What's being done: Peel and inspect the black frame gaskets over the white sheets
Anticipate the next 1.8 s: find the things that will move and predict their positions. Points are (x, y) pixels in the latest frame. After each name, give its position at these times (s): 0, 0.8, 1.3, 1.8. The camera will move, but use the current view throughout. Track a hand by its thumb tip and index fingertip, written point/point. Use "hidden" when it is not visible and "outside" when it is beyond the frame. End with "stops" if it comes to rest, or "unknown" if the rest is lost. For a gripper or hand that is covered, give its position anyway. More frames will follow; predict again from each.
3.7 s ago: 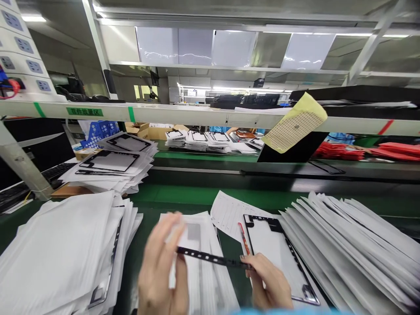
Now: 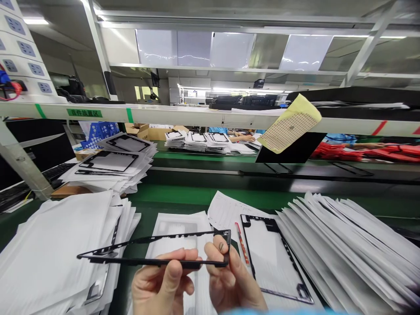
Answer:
black frame gasket: (164, 250) (184, 243) (208, 246) (203, 240)
right hand: (232, 252)/(224, 252) (225, 265)/(212, 270) (255, 245)/(261, 240) (263, 258)/(242, 256)

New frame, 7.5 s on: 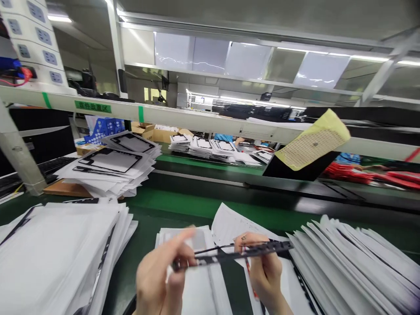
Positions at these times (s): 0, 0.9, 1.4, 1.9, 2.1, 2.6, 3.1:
black frame gasket: (231, 253) (226, 276) (225, 274) (206, 247) (205, 255) (214, 260) (203, 257)
left hand: (174, 264)/(193, 226) (233, 288)/(222, 255) (257, 289)/(227, 258) (154, 232)/(160, 235) (142, 228)/(155, 229) (144, 220)/(161, 225) (149, 223)/(163, 227)
right hand: (252, 244)/(243, 245) (255, 294)/(240, 276) (248, 293)/(241, 278) (269, 259)/(270, 261) (297, 299)/(289, 290) outside/(299, 302) (295, 306)/(274, 310)

